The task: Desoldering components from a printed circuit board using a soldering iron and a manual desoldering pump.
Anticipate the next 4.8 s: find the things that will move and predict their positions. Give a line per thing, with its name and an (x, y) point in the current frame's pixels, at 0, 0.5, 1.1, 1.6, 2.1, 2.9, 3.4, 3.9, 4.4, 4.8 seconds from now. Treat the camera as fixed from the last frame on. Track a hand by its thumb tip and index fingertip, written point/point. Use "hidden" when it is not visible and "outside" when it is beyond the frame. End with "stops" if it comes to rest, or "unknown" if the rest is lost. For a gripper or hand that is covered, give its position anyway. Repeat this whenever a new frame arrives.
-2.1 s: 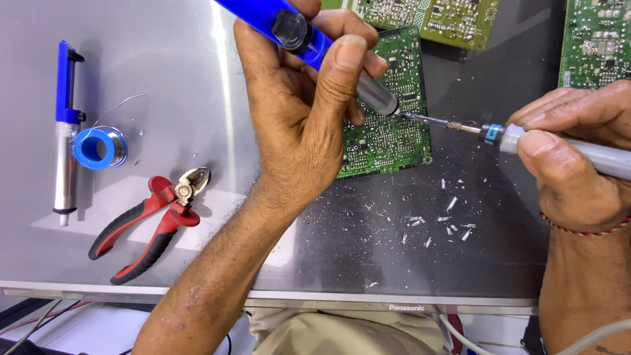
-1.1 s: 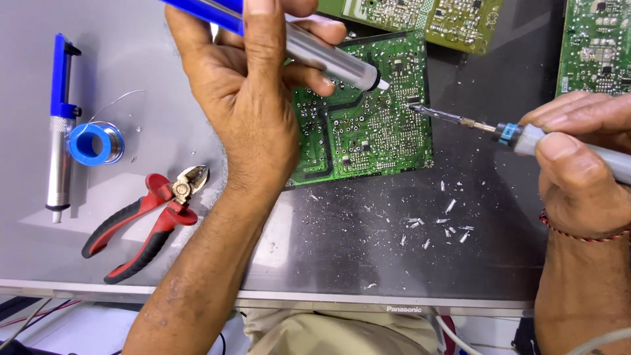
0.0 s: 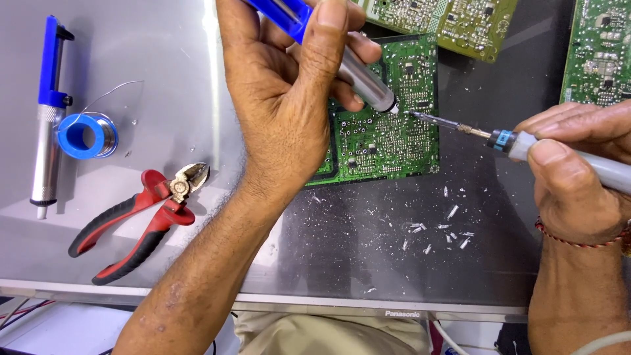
blue and silver desoldering pump: (306, 25) (303, 26) (304, 28) (304, 27) (330, 53) (253, 78) (284, 48) (307, 52) (298, 49) (307, 52)
left hand: (331, 8)/outside (332, 13)/outside (336, 16)/outside (336, 13)/outside (318, 4)/outside unknown

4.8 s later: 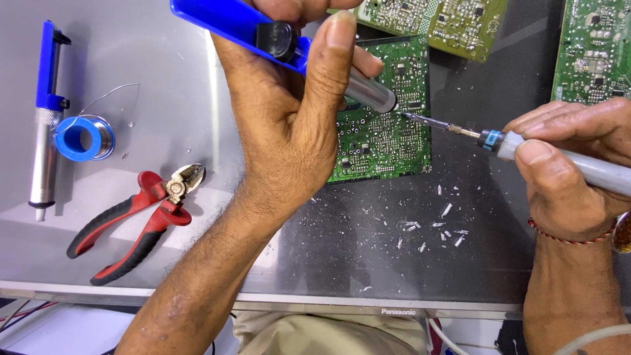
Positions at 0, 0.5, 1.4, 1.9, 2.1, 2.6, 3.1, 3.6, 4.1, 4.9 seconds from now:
blue and silver desoldering pump: (294, 54) (297, 55) (254, 29) (211, 21) (225, 26) (248, 31) (253, 32) (259, 48) (272, 51) (288, 35)
grey-handled soldering iron: (510, 145) (511, 145) (532, 139) (542, 118) (538, 121) (540, 118) (525, 118) (559, 139) (545, 121) (533, 116)
left hand: (339, 27)/(291, 11) (342, 30)/(302, 5) outside outside outside outside outside outside outside outside
right hand: (528, 145)/(546, 135) (530, 144)/(544, 133) (553, 143)/(566, 132) (567, 117)/(575, 106) (559, 119)/(574, 107) (565, 115)/(569, 103) (547, 115)/(552, 110) (590, 139)/(585, 126) (567, 115)/(566, 108) (560, 114)/(553, 105)

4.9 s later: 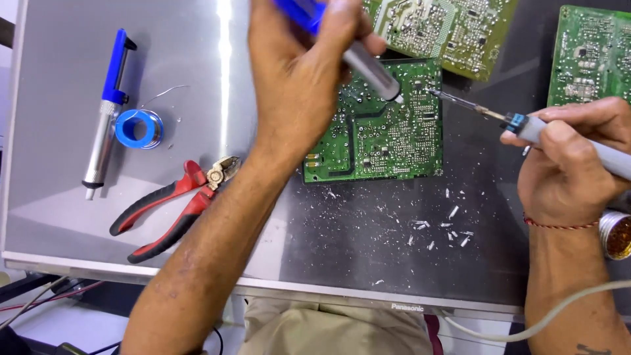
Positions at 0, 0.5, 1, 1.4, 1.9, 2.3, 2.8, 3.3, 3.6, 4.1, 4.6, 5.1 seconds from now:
blue and silver desoldering pump: (343, 44) (290, 8) (307, 21) (325, 40) (364, 88) (362, 107) (364, 112) stops
grey-handled soldering iron: (532, 129) (535, 139) (515, 136) (536, 131) (529, 131) (517, 156) (551, 139) (515, 152) (509, 150) stops
small dark green circuit board: (373, 121) (373, 121) (373, 121) (373, 121) (378, 132) (366, 158) (365, 163) stops
left hand: outside outside outside (375, 41)/(349, 7) (387, 125)/(381, 56) (376, 149)/(371, 102) (376, 156)/(369, 110) (378, 148)/(367, 108) stops
right hand: (555, 127)/(549, 120) (562, 135)/(559, 128) (536, 130)/(546, 128) (561, 127)/(560, 122) (551, 129)/(558, 124) (539, 153)/(548, 146) (575, 128)/(568, 130) (537, 147)/(544, 140) (528, 143)/(533, 139) (520, 154)/(534, 141) (523, 150)/(537, 142) (525, 152)/(536, 143)

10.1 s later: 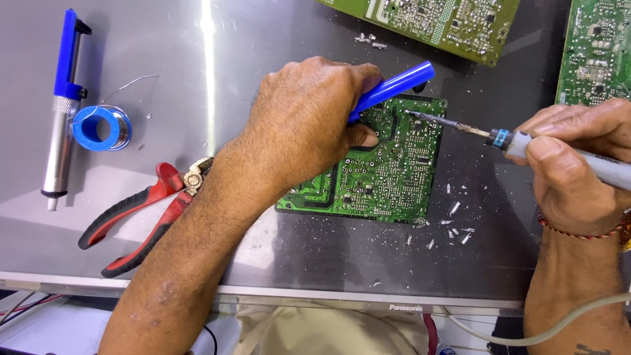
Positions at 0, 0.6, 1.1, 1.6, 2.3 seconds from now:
blue and silver desoldering pump: (361, 104) (360, 104) (361, 104) (359, 103) (464, 3)
grey-handled soldering iron: (520, 144) (523, 144) (522, 144) (518, 146) (569, 158)
small dark green circuit board: (362, 157) (362, 157) (362, 157) (361, 157) (411, 161)
left hand: (374, 143)/(362, 102) (375, 144)/(363, 103) (375, 142)/(362, 104) (379, 143)/(375, 97) outside

